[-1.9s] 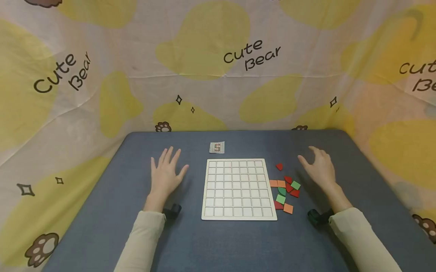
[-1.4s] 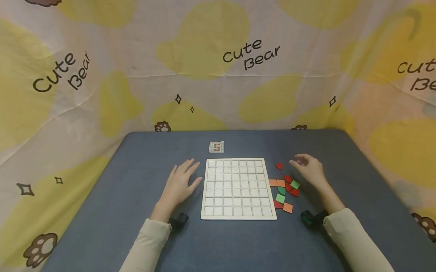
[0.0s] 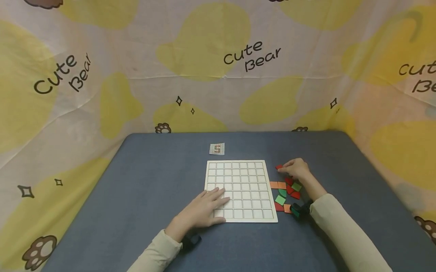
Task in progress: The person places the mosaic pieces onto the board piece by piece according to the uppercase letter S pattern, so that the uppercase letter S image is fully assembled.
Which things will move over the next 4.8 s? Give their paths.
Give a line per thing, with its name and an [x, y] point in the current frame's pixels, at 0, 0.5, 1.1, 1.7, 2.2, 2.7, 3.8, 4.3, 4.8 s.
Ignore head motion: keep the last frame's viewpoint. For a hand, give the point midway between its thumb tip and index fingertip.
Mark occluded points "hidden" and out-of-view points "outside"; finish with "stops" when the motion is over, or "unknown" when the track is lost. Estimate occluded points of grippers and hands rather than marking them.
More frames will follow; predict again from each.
red quarter-circle mosaic tile: [279, 167] [279, 167] [280, 167] [278, 167] [274, 169] [266, 169] [252, 171] [248, 171] [245, 171]
right hand: [279, 171] [279, 170] [277, 168] [276, 169] [271, 171] [263, 170] [249, 172] [245, 172] [242, 173]

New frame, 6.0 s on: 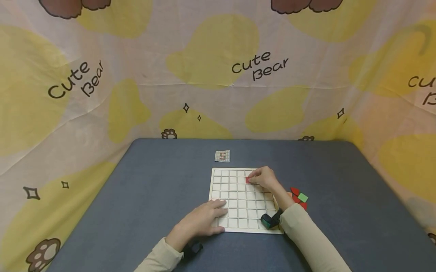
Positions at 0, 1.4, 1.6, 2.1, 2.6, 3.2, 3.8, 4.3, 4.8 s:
orange square mosaic tile: [280, 195] [280, 195] [280, 195] [280, 195] [280, 194] [280, 194] [280, 191] [278, 188] [271, 185]
right hand: [247, 180] [264, 184] [267, 186] [274, 192] [279, 195] [280, 196] [280, 193] [278, 190] [271, 187]

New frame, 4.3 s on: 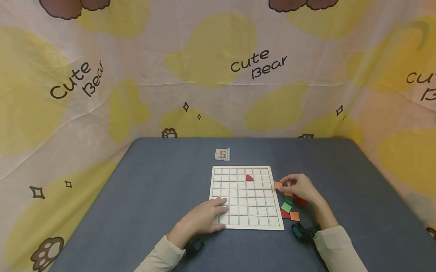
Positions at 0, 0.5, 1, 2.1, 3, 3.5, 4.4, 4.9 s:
orange square mosaic tile: [278, 185] [271, 183] [265, 180] [252, 177] [246, 177] [244, 178] stops
right hand: [278, 187] [270, 184] [264, 181] [251, 178] [245, 177] [242, 178] stops

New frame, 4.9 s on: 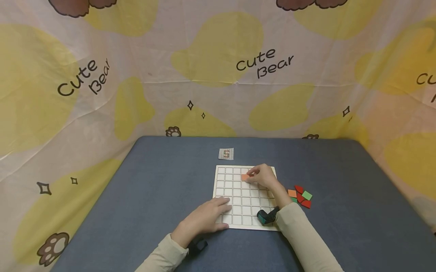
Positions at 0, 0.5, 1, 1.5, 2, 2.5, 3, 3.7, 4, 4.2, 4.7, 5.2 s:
right hand: [244, 178] [244, 178] [244, 178] [244, 178] [248, 179] [254, 182] [262, 184] [277, 187] [284, 186] [288, 185] [296, 187] [298, 189]

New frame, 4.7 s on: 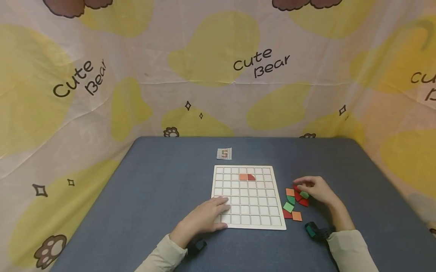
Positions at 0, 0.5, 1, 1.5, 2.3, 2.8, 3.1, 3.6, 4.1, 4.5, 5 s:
red quarter-circle mosaic tile: [297, 188] [297, 188] [297, 187] [297, 185] [297, 184] [293, 182] [290, 182] [281, 183] [272, 182] [267, 182] [261, 180]
right hand: [294, 185] [295, 188] [295, 188] [295, 186] [295, 187] [292, 185] [289, 185] [280, 186] [271, 185] [266, 184] [261, 182]

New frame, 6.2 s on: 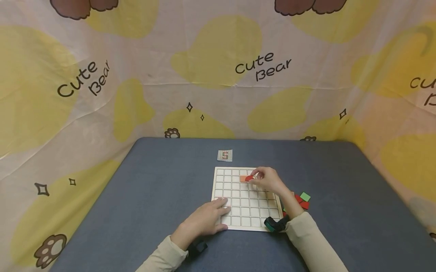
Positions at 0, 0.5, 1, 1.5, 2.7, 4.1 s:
red quarter-circle mosaic tile: [249, 178] [245, 177] [240, 177] [238, 177] stops
right hand: [248, 179] [244, 179] [239, 178] stops

